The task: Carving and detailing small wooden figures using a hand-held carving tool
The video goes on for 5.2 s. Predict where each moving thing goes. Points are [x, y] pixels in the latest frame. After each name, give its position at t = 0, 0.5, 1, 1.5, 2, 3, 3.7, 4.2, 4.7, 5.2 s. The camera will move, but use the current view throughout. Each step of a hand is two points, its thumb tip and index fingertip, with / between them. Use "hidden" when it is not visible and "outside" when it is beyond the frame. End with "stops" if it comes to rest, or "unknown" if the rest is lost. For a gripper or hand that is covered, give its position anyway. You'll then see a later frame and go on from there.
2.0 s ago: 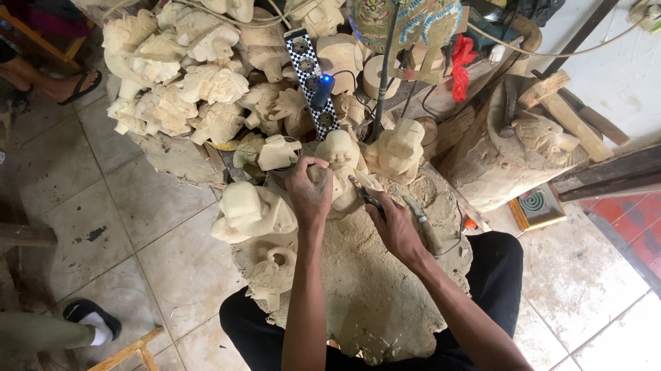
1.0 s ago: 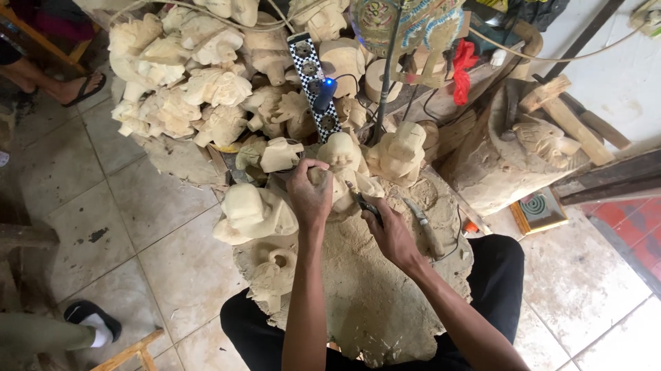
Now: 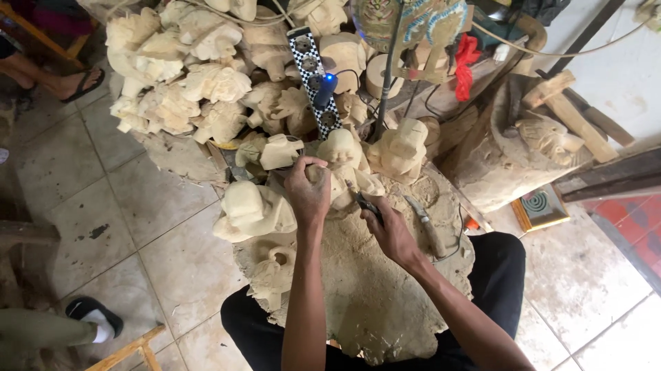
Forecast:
right hand: [363, 214]/[361, 208] [368, 212]/[365, 209] [361, 213]/[361, 210] [362, 217]/[359, 211] [364, 213]/[362, 203] [370, 220]/[366, 197] [364, 222]/[361, 204] [370, 228]/[370, 187] [369, 235]/[374, 189] [369, 229]/[368, 194]

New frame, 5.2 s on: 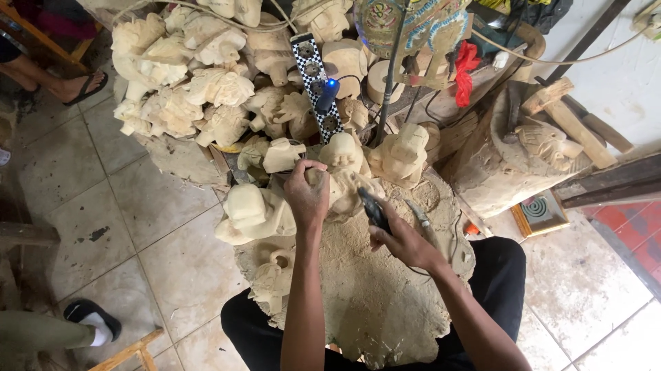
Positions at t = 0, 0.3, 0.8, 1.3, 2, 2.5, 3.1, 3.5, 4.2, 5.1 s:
right hand: [372, 231]/[371, 197] [373, 230]/[373, 210] [368, 230]/[366, 203] [367, 229]/[366, 201] [366, 229]/[364, 200] [362, 230]/[359, 202] [368, 230]/[365, 201] [367, 230]/[364, 202] [365, 231]/[363, 201] [370, 219]/[365, 191]

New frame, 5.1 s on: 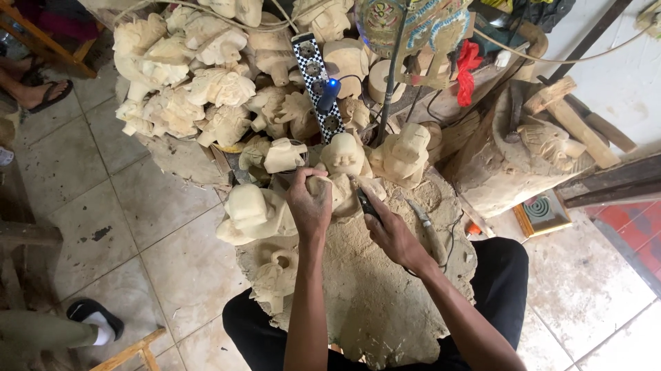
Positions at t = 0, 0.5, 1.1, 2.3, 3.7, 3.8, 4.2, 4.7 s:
right hand: [369, 219]/[365, 191] [365, 220]/[363, 192] [363, 221]/[362, 191] [366, 221]/[365, 194] [371, 211]/[366, 189] [372, 212]/[366, 192] [368, 217]/[363, 205] [362, 209]/[357, 197]

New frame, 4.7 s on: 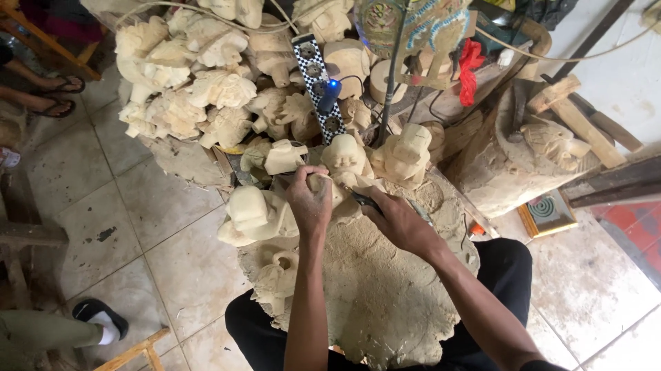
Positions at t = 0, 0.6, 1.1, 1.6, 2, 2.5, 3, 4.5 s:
black rotary carving tool: [367, 202] [364, 206] [364, 206] [362, 208] [363, 211] [364, 215] [366, 217] [370, 213]
right hand: [363, 210]/[357, 198] [364, 218]/[356, 205] [362, 216]/[355, 205] [362, 223]/[357, 209] [363, 224]/[358, 212] [364, 227]/[358, 214] [366, 229]/[360, 217] [372, 225]/[364, 211]

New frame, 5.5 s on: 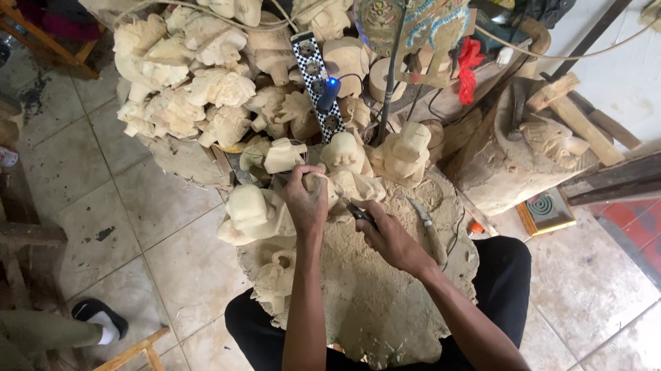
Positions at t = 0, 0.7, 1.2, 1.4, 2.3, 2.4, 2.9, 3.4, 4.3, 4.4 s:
black rotary carving tool: [362, 214] [364, 216] [369, 207] [372, 208] [380, 212] [381, 213] [382, 206] [380, 208] [374, 205] [374, 206]
right hand: [361, 222]/[355, 208] [362, 225]/[356, 208] [367, 217]/[364, 200] [369, 219]/[368, 200] [376, 224]/[373, 205] [377, 225]/[373, 207] [378, 219]/[378, 200] [376, 221]/[377, 206] stops

